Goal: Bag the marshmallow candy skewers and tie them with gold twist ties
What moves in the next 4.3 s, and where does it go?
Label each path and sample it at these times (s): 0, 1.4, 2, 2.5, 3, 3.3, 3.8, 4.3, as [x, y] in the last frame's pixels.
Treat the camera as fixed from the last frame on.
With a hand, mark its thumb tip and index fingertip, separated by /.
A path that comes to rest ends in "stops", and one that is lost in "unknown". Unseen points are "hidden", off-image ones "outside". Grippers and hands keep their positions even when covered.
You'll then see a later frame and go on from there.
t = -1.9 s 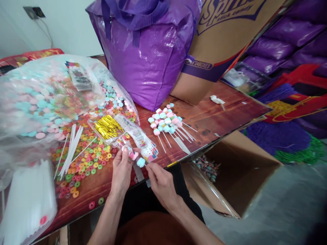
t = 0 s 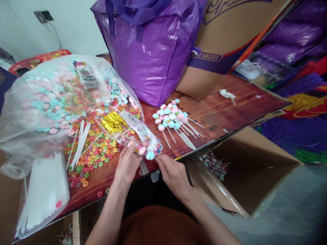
pastel marshmallow skewer: [143, 150] [141, 149] [140, 148] [133, 142] [126, 143] [115, 147] [95, 148] [99, 145]
clear printed candy bag: [136, 146] [137, 145] [137, 145] [132, 140] [125, 141] [112, 144] [94, 144] [99, 142]
left hand: [137, 140]/[140, 144] [137, 141]/[139, 142] [139, 143]/[144, 146] [142, 147]/[143, 144] [139, 150]/[144, 148] [123, 156]/[129, 150] [98, 155]/[101, 161] [102, 153]/[105, 157]
right hand: [159, 159]/[155, 161] [154, 159]/[148, 161] [152, 158]/[146, 158] [152, 164]/[154, 175] [141, 158]/[142, 169] [126, 153]/[131, 166] [116, 120]/[114, 123] [117, 122]/[113, 123]

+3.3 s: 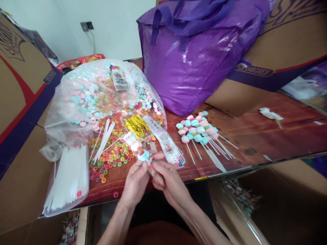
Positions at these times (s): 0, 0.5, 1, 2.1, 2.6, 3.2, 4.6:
pastel marshmallow skewer: [141, 151] [120, 148] [124, 145] [160, 149] [166, 149] [166, 150] [193, 163]
clear printed candy bag: [138, 148] [119, 144] [124, 143] [161, 146] [167, 147] [167, 148] [192, 159]
gold twist tie: hidden hidden [140, 122] [157, 164] [162, 162] [166, 167] [198, 181]
left hand: [149, 162]/[154, 158] [123, 155]/[124, 161] [127, 155]/[127, 158] [157, 162]/[151, 165] [165, 162]/[163, 162] [165, 161]/[159, 167] [205, 180]/[199, 176]
right hand: [151, 159]/[154, 174] [140, 123]/[137, 125] [143, 125]/[139, 126] [161, 162]/[162, 169] [165, 163]/[166, 167] [171, 166]/[161, 163] [202, 183]/[196, 187]

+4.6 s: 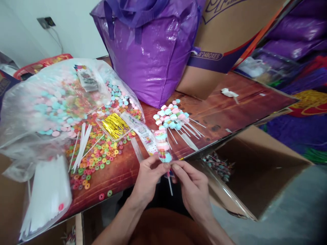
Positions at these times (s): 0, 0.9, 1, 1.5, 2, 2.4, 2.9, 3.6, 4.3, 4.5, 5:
clear printed candy bag: hidden [147, 133] [146, 136] [146, 148] [148, 149] [149, 149] [142, 147] [142, 144] [142, 145] [142, 144] [139, 145]
pastel marshmallow skewer: hidden hidden hidden [160, 123] [160, 123] [160, 123] [159, 124] [166, 149] [158, 154] [155, 153] [154, 153]
left hand: [171, 162]/[169, 160] [153, 141]/[151, 143] [154, 143]/[151, 144] [148, 148]/[144, 146] [146, 147]/[142, 148] [145, 146]/[141, 146] [132, 141]/[130, 144] [129, 139]/[129, 141] [140, 142]/[138, 143] [135, 142]/[137, 144] [147, 144]/[147, 145]
right hand: [172, 165]/[168, 170] [167, 151]/[166, 147] [158, 149]/[159, 145] [154, 150]/[154, 156] [160, 150]/[167, 162] [160, 148]/[169, 160] [166, 135]/[163, 137] [187, 164]/[184, 166] [178, 165]/[175, 168] [175, 164]/[172, 169] [173, 163]/[170, 169]

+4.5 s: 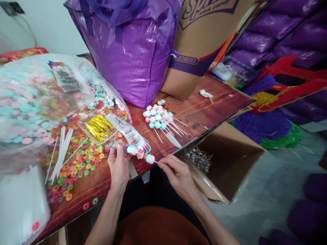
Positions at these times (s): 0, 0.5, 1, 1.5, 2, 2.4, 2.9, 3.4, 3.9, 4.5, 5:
pastel marshmallow skewer: [141, 154] [140, 154] [138, 154] [136, 154] [135, 152] [134, 151] [134, 154] [133, 153] [134, 154] [136, 150] [127, 149]
left hand: [121, 144]/[123, 146] [133, 145]/[133, 146] [127, 143]/[132, 146] [134, 147]/[138, 149] [127, 144]/[132, 146] [130, 147]/[136, 149] [122, 144]/[132, 145] [129, 146]/[133, 146] [126, 145]/[130, 145] [139, 151]/[141, 150] [139, 153]/[143, 153]
right hand: [160, 163]/[158, 168] [159, 162]/[156, 168] [155, 162]/[155, 169] [152, 162]/[151, 169] [151, 161]/[149, 169] [147, 159]/[148, 167] [147, 162]/[148, 171] [146, 160]/[146, 167] [148, 163]/[148, 171] [147, 162]/[145, 167] [143, 166]/[144, 176]

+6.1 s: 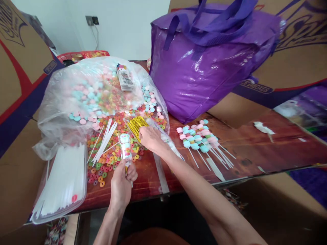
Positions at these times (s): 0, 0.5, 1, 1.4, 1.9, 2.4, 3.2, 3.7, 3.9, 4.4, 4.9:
clear printed candy bag: [126, 148] [125, 146] [156, 148] [167, 148] [176, 155] [182, 152] [210, 180] [262, 198] outside hidden hidden
pastel marshmallow skewer: [126, 150] [126, 149] [155, 151] [166, 151] [174, 159] [181, 154] [210, 182] [261, 202] outside hidden hidden
gold twist tie: hidden [148, 126] [150, 163] [162, 164] [171, 172] [182, 173] hidden hidden hidden hidden hidden
pink marshmallow: [202, 122] [202, 122] [202, 122] [202, 122] [202, 122] [202, 122] [202, 122] [202, 122] [202, 122] [203, 119] [209, 135]
left hand: [128, 158]/[129, 166] [132, 158]/[129, 160] [154, 164]/[150, 163] [164, 164]/[159, 169] [173, 169]/[168, 169] [183, 171]/[173, 168] [202, 177]/[207, 193] [252, 208]/[253, 205] [223, 166]/[221, 164] [199, 151]/[193, 149] [192, 147]/[186, 144]
right hand: [143, 135]/[140, 135] [152, 129]/[147, 132] [157, 165]/[156, 171] [166, 164]/[165, 170] [176, 172]/[176, 176] [191, 176]/[179, 170] [221, 185]/[215, 193] [263, 221]/[246, 218] [286, 211]/[262, 200] [204, 121]/[200, 120] [217, 136]/[211, 136]

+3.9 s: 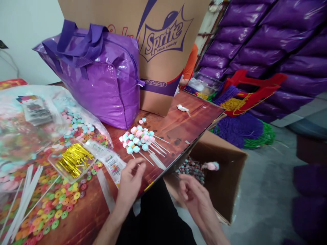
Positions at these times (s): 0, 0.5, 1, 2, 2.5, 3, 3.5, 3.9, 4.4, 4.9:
pastel marshmallow skewer with blue ends: [134, 146] [134, 146] [134, 146] [131, 147] [130, 150] [127, 155] [124, 166] [132, 164] [136, 166] [136, 166]
blue marshmallow: [144, 120] hidden hidden hidden hidden [121, 149] [125, 154] [124, 154] [126, 154] [126, 154]
pink marshmallow: [141, 122] [140, 121] [134, 140] hidden hidden hidden hidden hidden hidden [116, 148]
left hand: [146, 164]/[147, 162] [129, 159]/[128, 158] [119, 161]/[121, 156] [126, 136]/[128, 135] [121, 141]/[124, 140] [117, 149]/[120, 146] [119, 159]/[122, 154] [125, 162]/[128, 154] [121, 153]/[125, 150] [115, 147]/[117, 145]
right hand: [190, 178]/[181, 176] [140, 123]/[138, 123] [135, 140]/[133, 141] [140, 155]/[138, 157] [140, 159]/[137, 161] [138, 165]/[134, 170] [132, 175]/[129, 183] [141, 174]/[139, 179] [150, 154]/[150, 153] [147, 155]/[144, 157]

